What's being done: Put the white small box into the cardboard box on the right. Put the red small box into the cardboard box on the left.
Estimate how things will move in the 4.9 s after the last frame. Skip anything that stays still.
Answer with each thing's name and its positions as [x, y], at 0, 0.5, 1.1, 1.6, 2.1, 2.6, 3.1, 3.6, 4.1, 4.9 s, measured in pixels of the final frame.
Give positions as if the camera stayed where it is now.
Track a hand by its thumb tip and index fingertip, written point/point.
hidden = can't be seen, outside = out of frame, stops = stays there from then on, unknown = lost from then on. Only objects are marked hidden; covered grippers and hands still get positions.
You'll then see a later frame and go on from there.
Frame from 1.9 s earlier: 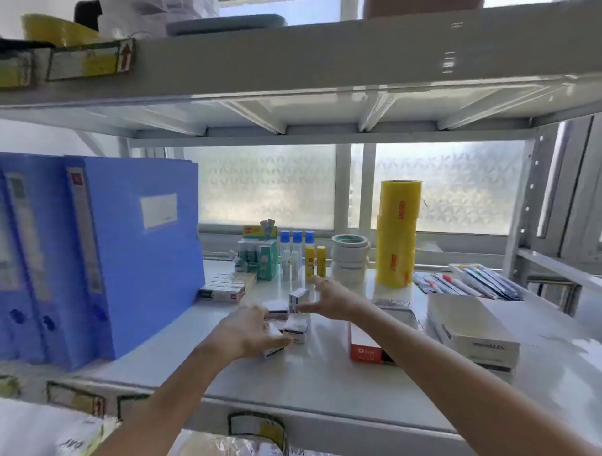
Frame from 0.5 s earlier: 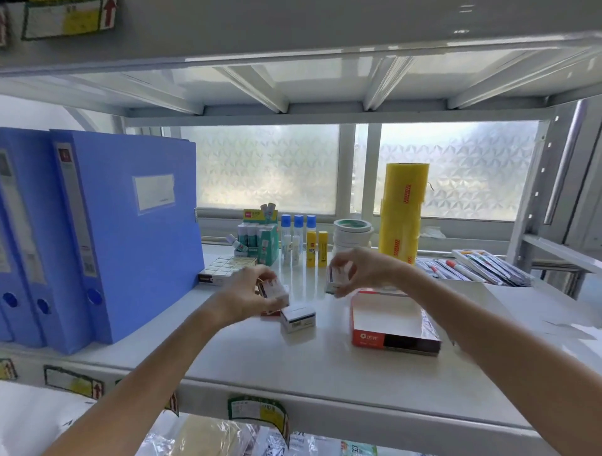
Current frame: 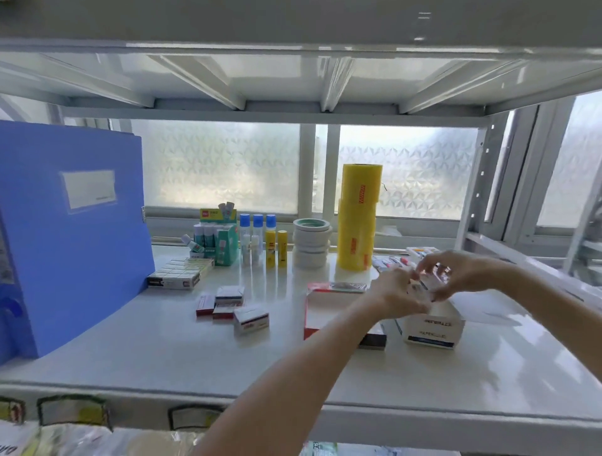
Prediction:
small white paper clip box: [416, 290] [408, 308] [408, 308] [408, 308] [408, 308] [408, 308] [408, 308] [408, 308] hidden hidden
small white paper clip box: [433, 282] [424, 303] [424, 303] [424, 303] [424, 303] [424, 303] [424, 303] [424, 303] hidden hidden
small white paper clip box: [251, 320] [251, 320] [258, 307] [278, 308] [385, 246] [411, 276] [439, 306] stops
small white paper clip box: [229, 295] [232, 291] [235, 287] [245, 286] [299, 259] [352, 274] [404, 290] stops
small red staple box: [205, 306] [205, 306] [205, 306] [205, 306] [205, 306] [205, 306] [204, 311] [203, 316] [326, 281] [320, 324]
small red staple box: [225, 312] [225, 312] [225, 312] [225, 312] [225, 312] [225, 312] [225, 312] [220, 319] [350, 288] [334, 319]
left hand: [428, 308]/[414, 281] [264, 280]/[275, 265] [247, 277]/[245, 283] [250, 261]/[242, 282] [316, 240]/[307, 260] unknown
right hand: [432, 302]/[417, 277] [344, 279]/[341, 275] [243, 298]/[254, 299] [269, 290]/[279, 291] [374, 260]/[374, 240] [467, 276]/[440, 259] [380, 259]/[371, 251] [222, 321]/[234, 309] [360, 287]/[355, 287] [337, 330]/[329, 321]

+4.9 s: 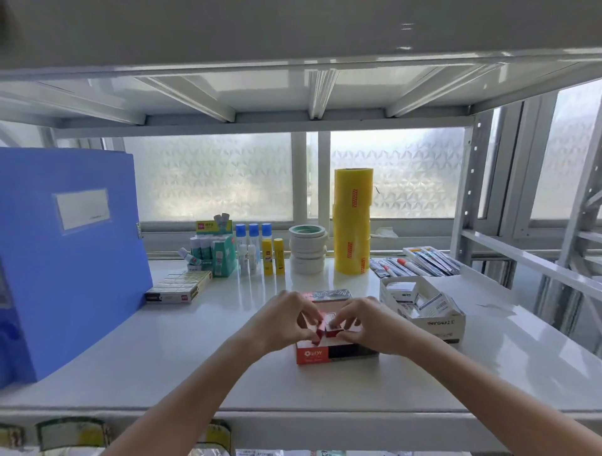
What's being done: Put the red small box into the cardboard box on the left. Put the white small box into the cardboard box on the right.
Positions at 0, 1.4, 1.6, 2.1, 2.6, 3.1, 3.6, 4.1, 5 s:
small white paper clip box: [436, 306] [436, 306] [436, 306] [436, 306] [436, 306] [436, 306] [436, 306] [437, 306] [447, 284]
left hand: [320, 334]/[325, 315] [316, 301]/[303, 297] [326, 339]/[320, 322] [320, 337]/[317, 318] [317, 334]/[313, 312] [318, 333]/[312, 311] [318, 336]/[312, 313] [364, 291]/[361, 276] [417, 299]/[422, 288]
right hand: [336, 336]/[328, 327] [333, 337]/[329, 309] [333, 337]/[330, 314] [328, 337]/[329, 315] [327, 335]/[327, 314] [327, 333]/[326, 315] [327, 332]/[327, 312] [430, 299]/[418, 277] [451, 286]/[448, 272]

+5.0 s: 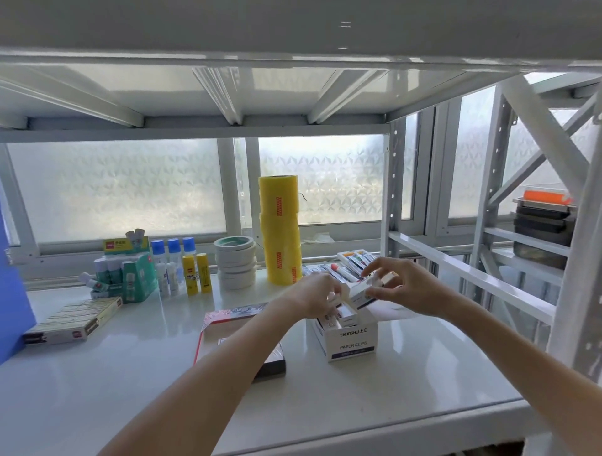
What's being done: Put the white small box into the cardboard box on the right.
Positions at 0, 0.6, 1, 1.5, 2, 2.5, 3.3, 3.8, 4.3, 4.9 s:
small white paper clip box: [329, 318] [330, 314] [328, 317] [334, 316] [340, 316] [347, 320] [340, 319] [336, 319] [334, 320] [325, 326]
small white paper clip box: [363, 291] [356, 301] [356, 301] [358, 302] [359, 298] [350, 303] [356, 288] [350, 311] [348, 316] [344, 324]
left hand: [338, 308]/[343, 296] [329, 324]/[337, 297] [332, 313]/[332, 298] [335, 316]/[333, 302] [328, 312]/[331, 307] [343, 327]/[335, 317] [355, 315]/[335, 298] [337, 327]/[328, 321] [335, 327]/[326, 323] [325, 332]/[314, 322]
right hand: [365, 293]/[362, 278] [358, 304]/[356, 291] [362, 306]/[352, 291] [365, 307]/[357, 290] [363, 304]/[357, 286] [359, 315]/[352, 294] [347, 301]/[345, 280] [346, 325]/[349, 299] [350, 327]/[353, 315] [347, 332]/[329, 303]

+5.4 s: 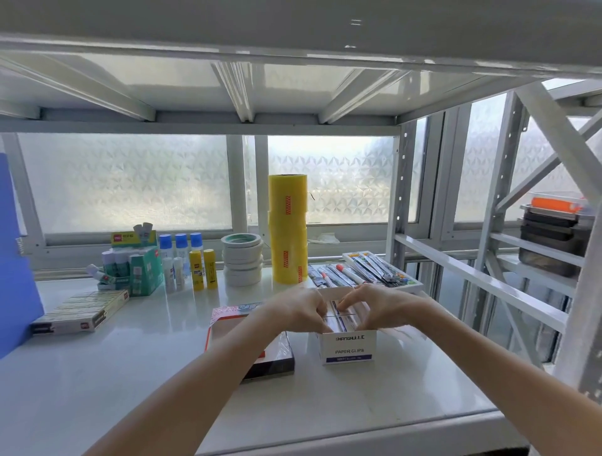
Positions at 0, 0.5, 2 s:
small white paper clip box: [333, 324] [332, 323] [283, 327]
small white paper clip box: [351, 322] [352, 320] [305, 325]
red and black cardboard box: [250, 343] [250, 343] [229, 340]
white cardboard box: [346, 333] [346, 332] [292, 332]
left hand: [332, 329]/[314, 328] [330, 331]/[314, 328] [201, 326]/[203, 334]
right hand: [351, 331]/[335, 305] [349, 334]/[335, 308] [322, 314]/[314, 332]

